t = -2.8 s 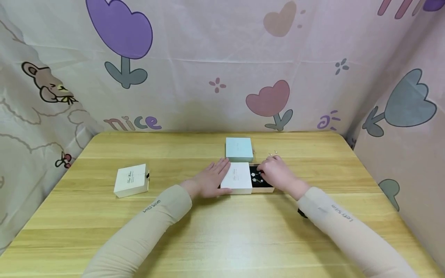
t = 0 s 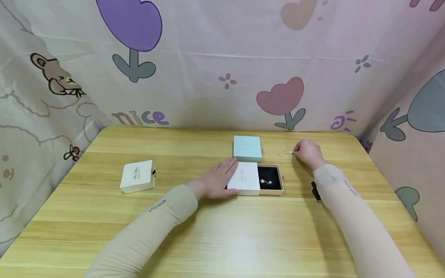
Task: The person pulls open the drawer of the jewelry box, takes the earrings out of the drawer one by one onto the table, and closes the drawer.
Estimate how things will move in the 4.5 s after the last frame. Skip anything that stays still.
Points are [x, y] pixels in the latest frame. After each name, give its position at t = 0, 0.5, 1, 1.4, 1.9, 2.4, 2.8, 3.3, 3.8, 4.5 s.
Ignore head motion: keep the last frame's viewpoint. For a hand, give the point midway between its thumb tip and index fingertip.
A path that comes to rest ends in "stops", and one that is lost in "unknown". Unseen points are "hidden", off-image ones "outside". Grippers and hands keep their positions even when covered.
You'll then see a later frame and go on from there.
dangling flower earring: [265, 181] [265, 181] [265, 181] [265, 181] [265, 181] [264, 181] [264, 182] [265, 181] [269, 176] [298, 154]
right hand: [293, 152] [295, 157] [297, 142] [282, 157] [266, 182] [265, 184] [266, 184] [266, 183] [271, 177] [296, 153]

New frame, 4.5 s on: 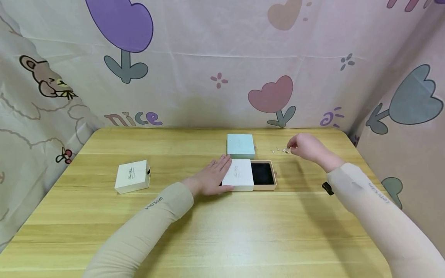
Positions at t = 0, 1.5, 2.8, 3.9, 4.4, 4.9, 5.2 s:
right hand: [287, 149] [289, 149] [285, 144] [267, 175] [264, 175] [256, 174] [253, 174]

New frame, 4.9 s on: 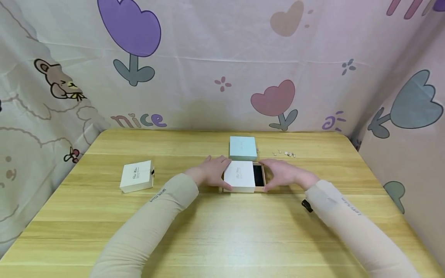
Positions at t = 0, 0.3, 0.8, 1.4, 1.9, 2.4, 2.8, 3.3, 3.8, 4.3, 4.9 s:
white jewelry box with pink drawer: [240, 175] [240, 175] [240, 176] [240, 176] [230, 177] [216, 168] [214, 166] [211, 151] stops
right hand: [258, 175] [255, 176] [251, 175] [248, 175] [257, 175] [268, 171] [270, 171] [276, 170] stops

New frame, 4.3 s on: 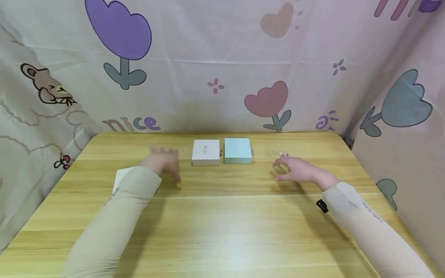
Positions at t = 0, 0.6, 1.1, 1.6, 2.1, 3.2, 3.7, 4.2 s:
cream jewelry box with black tab: [124, 178] [132, 181] [162, 184] [202, 185] [204, 184] [227, 177] [232, 177] [235, 175]
left hand: [172, 169] [126, 181] [159, 186] [199, 190] [201, 182] [220, 178] [225, 178] [227, 175]
right hand: [271, 172] [270, 174] [270, 174] [271, 175] [273, 175] [268, 176] [264, 174] [247, 174]

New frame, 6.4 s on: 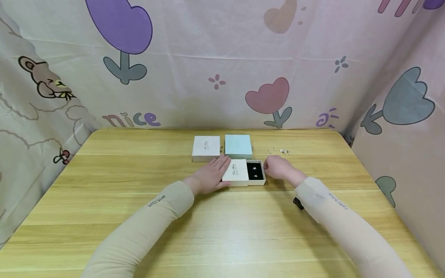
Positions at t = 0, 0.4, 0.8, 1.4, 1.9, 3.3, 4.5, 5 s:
small star stud earring: [254, 168] [254, 167] [254, 169] [260, 155] [276, 151] hidden [277, 156] [277, 156]
right hand: [267, 171] [252, 168] [254, 172] [257, 157] [274, 150] [270, 149] [252, 178] [253, 177]

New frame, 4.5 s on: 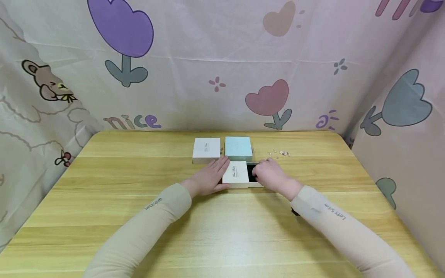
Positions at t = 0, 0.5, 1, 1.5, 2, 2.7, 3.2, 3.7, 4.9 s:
small star stud earring: [255, 177] [254, 176] [252, 178] [265, 153] [283, 154] [282, 157] [285, 160] stops
right hand: [252, 179] [253, 179] [252, 181] [261, 155] [281, 153] [282, 156] [270, 160] [260, 174] [253, 175]

